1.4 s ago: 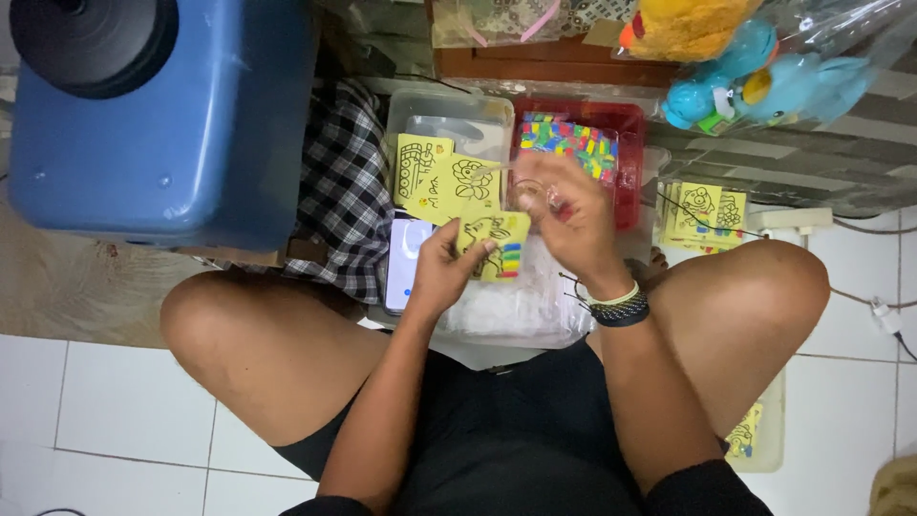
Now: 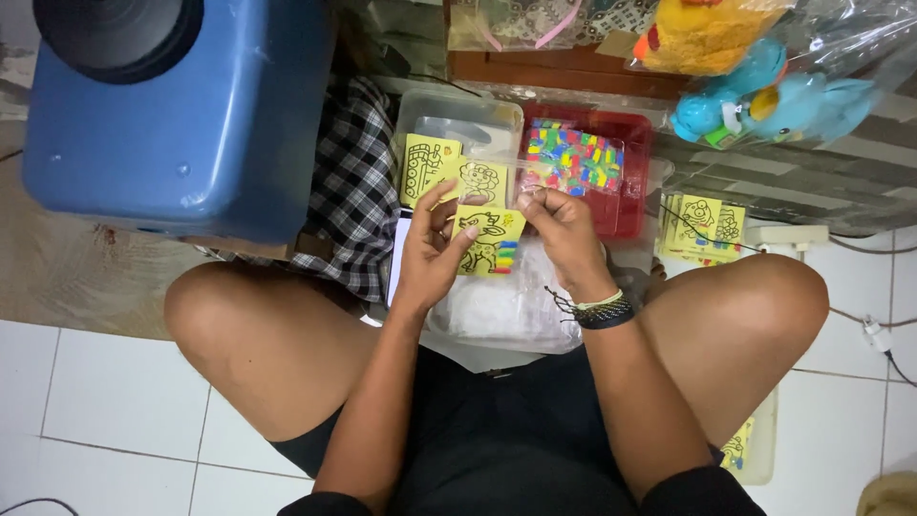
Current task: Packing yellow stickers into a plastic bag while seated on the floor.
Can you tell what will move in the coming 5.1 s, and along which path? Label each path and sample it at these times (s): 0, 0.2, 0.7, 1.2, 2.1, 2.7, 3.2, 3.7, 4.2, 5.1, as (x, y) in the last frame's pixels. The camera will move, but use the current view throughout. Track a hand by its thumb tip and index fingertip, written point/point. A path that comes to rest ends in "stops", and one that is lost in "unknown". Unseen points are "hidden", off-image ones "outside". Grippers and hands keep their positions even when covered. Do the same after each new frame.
yellow sticker card in clear bag with coloured strip: (487, 241) (485, 245) (471, 241) (467, 239) (470, 225) (487, 218) (835, 226) (749, 445) (672, 393) hidden
left hand: (476, 230)/(455, 180) (479, 234)/(482, 216) (466, 225)/(463, 194) (454, 219)/(449, 212) (452, 215)/(444, 207) (456, 222)/(453, 229) (471, 239)/(474, 229) (499, 274)/(498, 262) (491, 279)/(490, 267) (475, 275)/(483, 248)
right hand: (518, 199)/(517, 212) (516, 201)/(515, 209) (501, 219)/(496, 195) (494, 222)/(498, 217) (502, 213)/(504, 204) (513, 205)/(516, 199) (897, 263)/(905, 262) (769, 475)/(772, 468) (692, 415)/(685, 413) (678, 352)/(685, 348)

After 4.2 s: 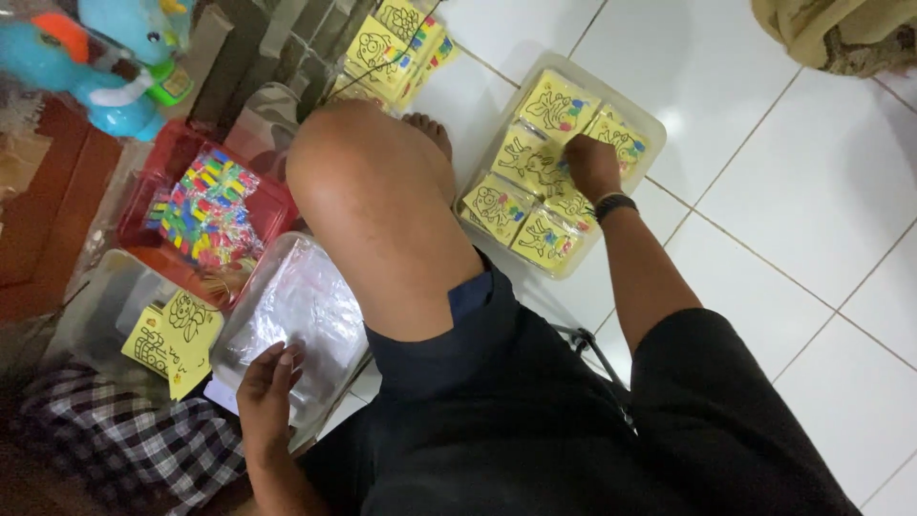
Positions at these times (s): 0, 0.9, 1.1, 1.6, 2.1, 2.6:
empty clear plastic bag: hidden hidden hidden (319, 308) (319, 308) (288, 333)
left hand: (285, 361)/(283, 347) (296, 355)/(266, 341) (283, 359)/(272, 352) (261, 375)/(248, 366) (258, 376)/(244, 366) (230, 390)/(150, 386)
right hand: (567, 152)/(564, 156) (484, 148)/(485, 136) (450, 89)/(435, 87) (35, 380)/(25, 368) (180, 361)/(247, 323) (193, 374)/(193, 376)

